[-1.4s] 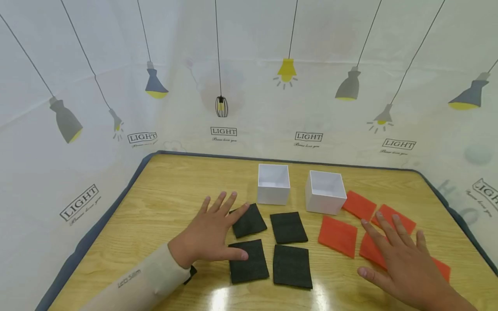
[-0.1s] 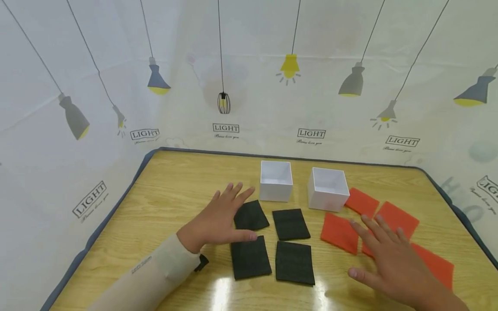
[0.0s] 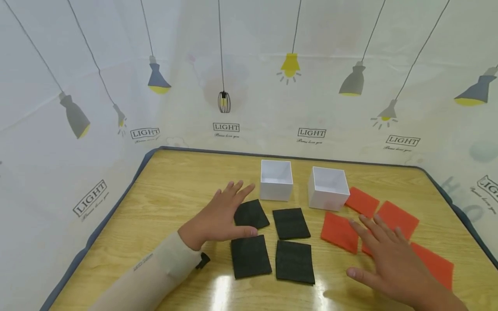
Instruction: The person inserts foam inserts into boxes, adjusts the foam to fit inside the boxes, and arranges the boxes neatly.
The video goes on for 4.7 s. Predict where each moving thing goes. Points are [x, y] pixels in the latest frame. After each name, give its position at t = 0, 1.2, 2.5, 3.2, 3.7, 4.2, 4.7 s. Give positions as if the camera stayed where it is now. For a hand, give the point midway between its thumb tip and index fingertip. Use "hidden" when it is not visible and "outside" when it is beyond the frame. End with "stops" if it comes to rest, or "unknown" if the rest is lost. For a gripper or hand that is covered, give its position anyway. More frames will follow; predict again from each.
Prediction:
left hand: [256, 204] [263, 181] [268, 168] stops
right hand: [342, 238] [320, 246] [306, 249] [303, 249] [300, 252] [301, 256] [300, 258]

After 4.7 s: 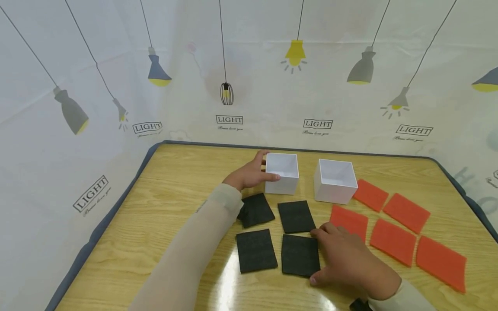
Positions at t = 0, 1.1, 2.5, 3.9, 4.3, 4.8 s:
black foam square: [300, 256] [299, 256] [298, 250] [299, 244] [299, 239] [296, 223]
right hand: [306, 253] [304, 252] [303, 245] [303, 239] [303, 234] [304, 220]

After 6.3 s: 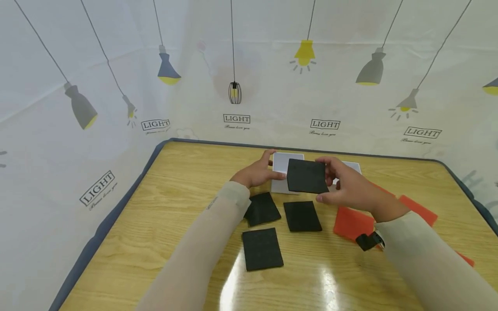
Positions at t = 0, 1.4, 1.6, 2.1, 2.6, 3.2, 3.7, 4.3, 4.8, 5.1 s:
black foam square: [307, 175] [294, 157] [293, 156] [294, 157] [292, 159] [293, 159] [292, 160] [289, 163] stops
right hand: [312, 177] [298, 158] [298, 158] [298, 159] [297, 160] [297, 161] [296, 161] [293, 163] stops

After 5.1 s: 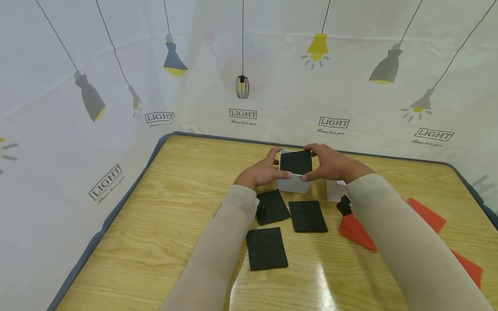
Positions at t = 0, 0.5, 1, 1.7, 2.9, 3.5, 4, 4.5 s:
right hand: [300, 163] [299, 163] [300, 170] [301, 182] [293, 182] [291, 185] [287, 179] [286, 197]

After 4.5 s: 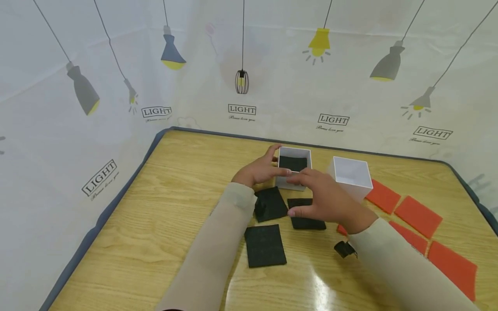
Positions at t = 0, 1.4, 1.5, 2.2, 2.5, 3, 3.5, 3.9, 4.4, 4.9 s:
black foam square: [265, 245] [265, 245] [265, 245] [265, 245] [265, 245] [265, 245] [269, 239] [273, 237] [281, 229] [285, 216]
right hand: [285, 195] [276, 232] [276, 233] [275, 239] [274, 239] [275, 240] [278, 231] [283, 228] [291, 220] [295, 210]

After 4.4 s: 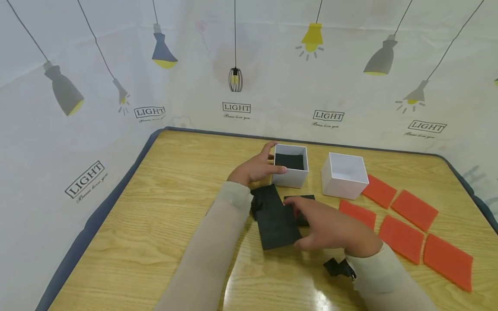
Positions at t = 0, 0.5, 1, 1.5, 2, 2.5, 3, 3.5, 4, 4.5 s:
black foam square: [279, 227] [282, 214] [288, 194] [295, 168] [293, 155] stops
right hand: [288, 218] [292, 208] [299, 190] [303, 168] [301, 158] [300, 153] [299, 154] [296, 157] [294, 159] [293, 176]

